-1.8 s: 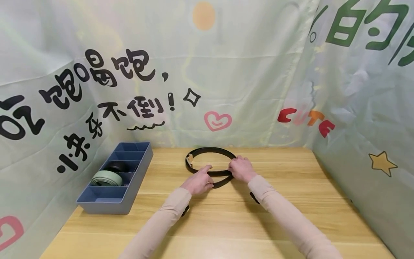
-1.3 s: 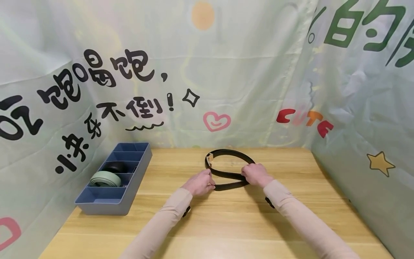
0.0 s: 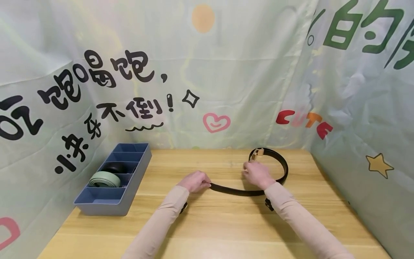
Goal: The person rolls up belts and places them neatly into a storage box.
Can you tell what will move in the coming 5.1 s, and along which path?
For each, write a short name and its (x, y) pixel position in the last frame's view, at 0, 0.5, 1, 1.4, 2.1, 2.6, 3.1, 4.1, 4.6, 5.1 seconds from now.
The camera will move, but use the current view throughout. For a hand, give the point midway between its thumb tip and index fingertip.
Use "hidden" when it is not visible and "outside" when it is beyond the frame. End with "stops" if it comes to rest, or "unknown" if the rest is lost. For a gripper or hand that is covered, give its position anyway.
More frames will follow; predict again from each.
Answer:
black belt with gold buckle: (256, 174) (255, 177) (253, 176) (252, 176) (251, 176) (250, 175) (249, 175) stops
right hand: (246, 173) (226, 193) (217, 190) stops

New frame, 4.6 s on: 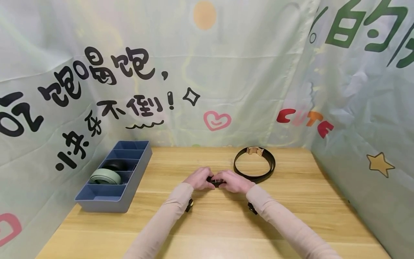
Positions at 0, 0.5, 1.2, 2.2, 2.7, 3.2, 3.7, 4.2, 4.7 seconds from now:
left hand: (218, 186) (219, 185) (218, 184) (218, 186) (217, 186) (216, 184) (210, 184) stops
right hand: (218, 185) (217, 186) (217, 185) (216, 186) (216, 186) (245, 175) (268, 171) (254, 166) (215, 184)

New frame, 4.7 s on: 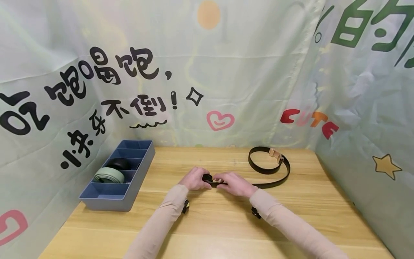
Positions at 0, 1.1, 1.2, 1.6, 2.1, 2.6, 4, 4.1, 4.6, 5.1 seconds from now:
black belt with gold buckle: (256, 171) (255, 170) (255, 170) (254, 169) (253, 169) (252, 169) (249, 168) stops
left hand: (215, 184) (219, 187) (219, 187) (220, 187) (219, 187) (219, 187) (221, 186) stops

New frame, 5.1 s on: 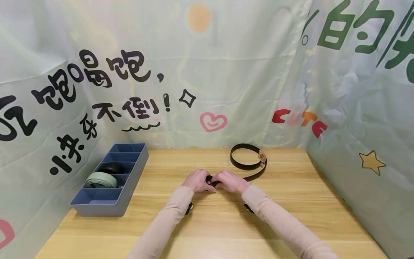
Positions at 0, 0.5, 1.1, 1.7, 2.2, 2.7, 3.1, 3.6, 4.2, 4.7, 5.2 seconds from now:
black belt with gold buckle: (241, 168) (238, 168) (237, 168) (237, 167) (237, 167) (236, 168) (235, 167) (233, 167) stops

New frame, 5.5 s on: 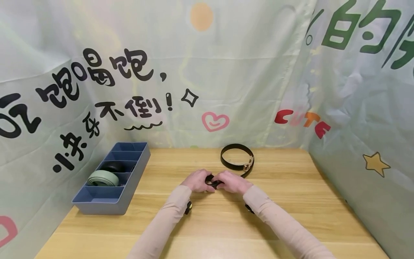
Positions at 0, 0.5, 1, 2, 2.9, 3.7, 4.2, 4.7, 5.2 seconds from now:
black belt with gold buckle: (232, 167) (232, 167) (232, 167) (230, 167) (227, 168) (227, 168) (228, 168) (242, 171) (245, 172)
right hand: (217, 186) (216, 187) (216, 186) (217, 188) (217, 186) (218, 183) (236, 169) (256, 167) (255, 162)

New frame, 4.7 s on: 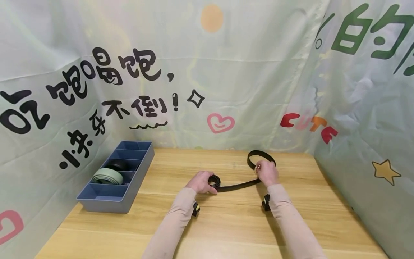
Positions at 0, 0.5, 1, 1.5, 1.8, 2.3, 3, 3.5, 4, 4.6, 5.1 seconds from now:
black belt with gold buckle: (246, 174) (249, 175) (249, 174) (248, 174) (247, 173) (245, 173) (242, 173) (240, 173) (238, 173) (235, 173) (236, 176)
right hand: (261, 170) (260, 165) (229, 180) (221, 190) (221, 190) (222, 190) (224, 189) (224, 190) (224, 189) (226, 186) (244, 176)

